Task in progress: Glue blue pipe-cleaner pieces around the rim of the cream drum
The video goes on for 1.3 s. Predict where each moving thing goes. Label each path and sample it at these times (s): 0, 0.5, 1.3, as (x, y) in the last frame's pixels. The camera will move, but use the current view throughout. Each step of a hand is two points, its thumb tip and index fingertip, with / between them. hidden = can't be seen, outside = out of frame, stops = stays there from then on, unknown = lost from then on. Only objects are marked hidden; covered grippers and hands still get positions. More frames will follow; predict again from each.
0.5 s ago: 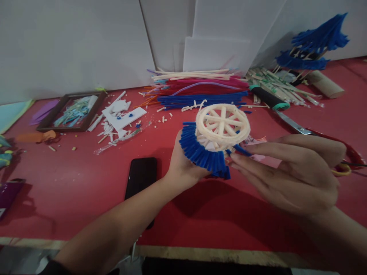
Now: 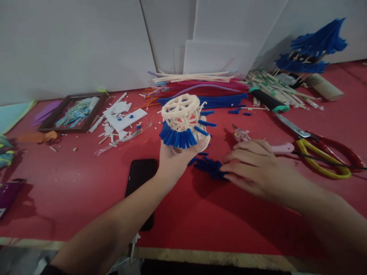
cream pipe-cleaner drum with blue fringe: (183, 122) (188, 125) (190, 125)
short blue pipe-cleaner piece: (201, 131) (209, 137) (210, 137)
left hand: (210, 140)/(194, 126) (218, 146)/(202, 133) (220, 148)/(203, 135)
right hand: (226, 171)/(223, 170) (226, 166)/(223, 162) (227, 165)/(219, 166)

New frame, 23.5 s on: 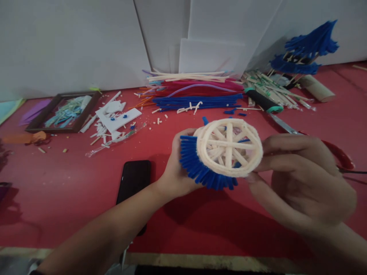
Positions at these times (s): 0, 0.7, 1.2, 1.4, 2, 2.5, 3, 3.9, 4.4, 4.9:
cream pipe-cleaner drum with blue fringe: hidden (224, 152) (226, 153) (227, 153) (227, 153) (225, 152) (181, 123) (201, 137) (211, 144) (212, 144)
right hand: (245, 170)/(251, 171) (242, 170)/(252, 175) (240, 170)/(251, 175) (242, 169)/(252, 174) (242, 168)/(253, 174) (244, 163)/(250, 165) (241, 156)/(240, 154) (246, 166)/(231, 162) (238, 166)/(231, 166) (242, 165)/(234, 163)

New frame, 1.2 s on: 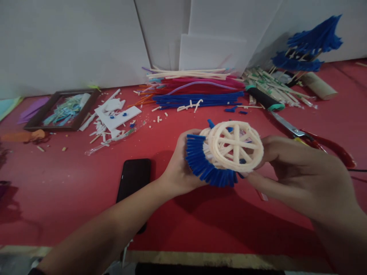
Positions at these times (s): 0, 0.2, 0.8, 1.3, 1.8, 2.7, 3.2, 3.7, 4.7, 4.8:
cream pipe-cleaner drum with blue fringe: (227, 151) (228, 152) (228, 151) (225, 151) (181, 121) (202, 135) (212, 142) stops
left hand: (224, 188)/(201, 135) (224, 187)/(201, 136) (225, 189)/(201, 136) (222, 190)/(203, 132) (208, 146)/(178, 123) (217, 164)/(180, 124) (226, 173)/(184, 122) unknown
right hand: (241, 168)/(253, 173) (243, 167)/(253, 172) (243, 166)/(255, 172) (245, 161)/(252, 163) (242, 154)/(241, 152) (247, 164)/(232, 160) (239, 164)/(232, 164) (242, 164)/(235, 161) (246, 165)/(241, 175) (246, 165)/(240, 174)

